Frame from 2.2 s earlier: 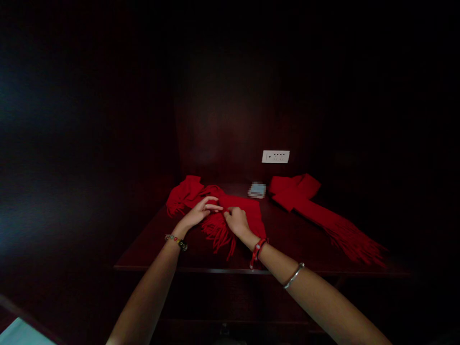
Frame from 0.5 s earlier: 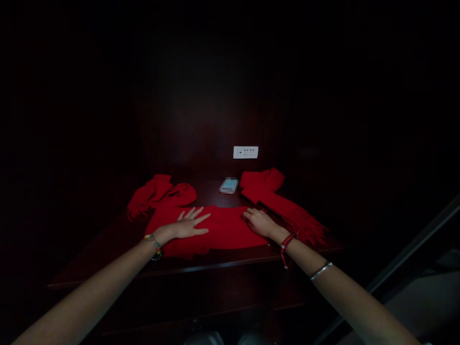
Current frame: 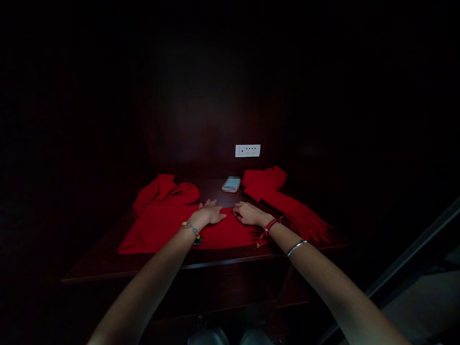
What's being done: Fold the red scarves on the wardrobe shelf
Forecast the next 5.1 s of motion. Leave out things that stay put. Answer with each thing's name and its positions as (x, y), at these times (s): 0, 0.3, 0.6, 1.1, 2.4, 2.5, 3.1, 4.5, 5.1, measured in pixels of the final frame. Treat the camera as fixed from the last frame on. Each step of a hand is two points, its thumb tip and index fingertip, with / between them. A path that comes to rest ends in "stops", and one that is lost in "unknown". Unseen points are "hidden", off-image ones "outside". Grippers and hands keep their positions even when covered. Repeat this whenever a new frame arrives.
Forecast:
right hand: (238, 216)/(236, 217) (259, 214)/(258, 217) (243, 222)/(236, 222) (259, 214)/(256, 217) (259, 233)/(255, 236) (267, 236)/(265, 241) (243, 218)/(238, 216) (248, 208)/(240, 205) (236, 219)/(232, 211)

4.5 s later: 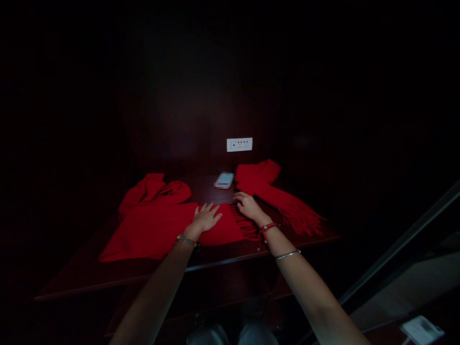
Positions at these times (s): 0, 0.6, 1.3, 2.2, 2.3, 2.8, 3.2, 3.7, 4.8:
right hand: (240, 204)/(232, 201) (228, 216)/(225, 208) (249, 228)/(247, 215) (246, 216)/(237, 208) (244, 218)/(237, 216) (247, 216)/(239, 216) (265, 214)/(264, 218) (244, 226)/(244, 214) (222, 217)/(225, 211)

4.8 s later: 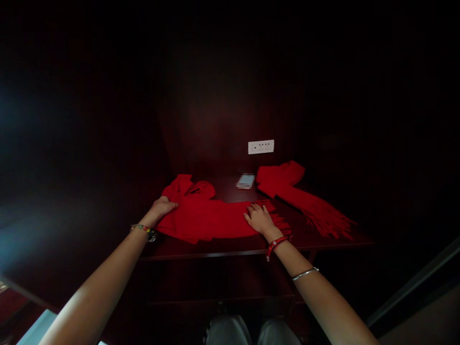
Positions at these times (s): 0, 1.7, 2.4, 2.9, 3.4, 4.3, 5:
red fringed scarf: (210, 218) (207, 217) (225, 219) (222, 218) (225, 217) (218, 219) (213, 218)
left hand: (179, 204)/(175, 204) (166, 193)/(167, 184) (233, 185)/(234, 175) (210, 205)/(205, 199) (217, 210)/(218, 198) (205, 207)/(209, 204) (233, 212)/(225, 201)
right hand: (245, 213)/(247, 208) (247, 213)/(248, 210) (257, 194)/(249, 196) (242, 212)/(246, 193) (270, 204)/(267, 204) unknown

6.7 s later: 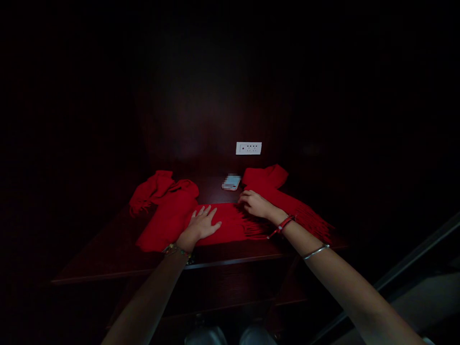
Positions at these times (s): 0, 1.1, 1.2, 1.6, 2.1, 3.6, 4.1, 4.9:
red fringed scarf: (194, 222) (197, 220) (197, 220) (197, 219) (199, 218) (199, 219) (197, 219) (204, 218)
left hand: (221, 223)/(216, 209) (226, 225)/(228, 215) (225, 220)/(227, 211) (222, 229)/(221, 213) (213, 231)/(216, 233) (223, 225)/(223, 228) (219, 224)/(225, 207) (208, 200)/(210, 199)
right hand: (246, 206)/(239, 205) (252, 225)/(250, 225) (251, 222)/(250, 222) (258, 234)/(255, 236) (255, 233)/(250, 230) (241, 238)/(235, 226) (240, 208)/(233, 200) (239, 194)/(234, 194)

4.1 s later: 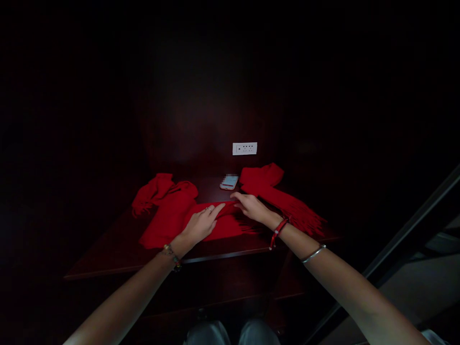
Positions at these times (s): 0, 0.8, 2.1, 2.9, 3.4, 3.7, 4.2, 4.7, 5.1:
left hand: (217, 221)/(221, 206) (206, 199)/(208, 198) (197, 236)/(202, 228) (199, 212)/(206, 210) (195, 235)/(208, 227) (220, 214)/(220, 209) (223, 211)/(219, 208) (218, 205)/(217, 204) (216, 200)/(217, 200)
right hand: (236, 205)/(229, 198) (235, 193)/(231, 192) (244, 229)/(240, 228) (239, 207)/(237, 208) (241, 226)/(232, 223) (236, 216)/(229, 216) (237, 208)/(232, 206) (231, 203)/(229, 204) (229, 199)/(229, 200)

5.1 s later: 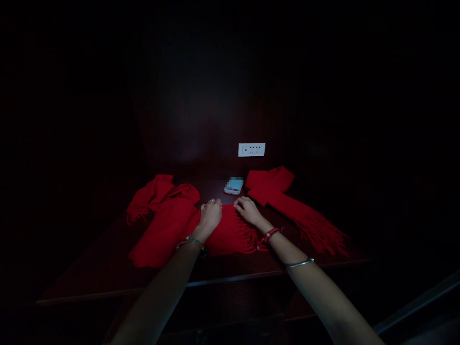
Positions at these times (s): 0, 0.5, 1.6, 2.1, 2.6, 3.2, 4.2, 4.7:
left hand: (220, 207)/(220, 206) (230, 220)/(225, 212) (231, 221)/(225, 212) (227, 252)/(228, 237) (220, 238)/(223, 238) (222, 242)/(225, 231) (235, 231)/(233, 219) (234, 236)/(215, 211)
right hand: (235, 205)/(234, 207) (233, 206)/(233, 207) (245, 246)/(237, 241) (246, 236)/(241, 236) (235, 250)/(233, 239) (247, 230)/(241, 228) (265, 238)/(256, 240) (254, 210)/(241, 206)

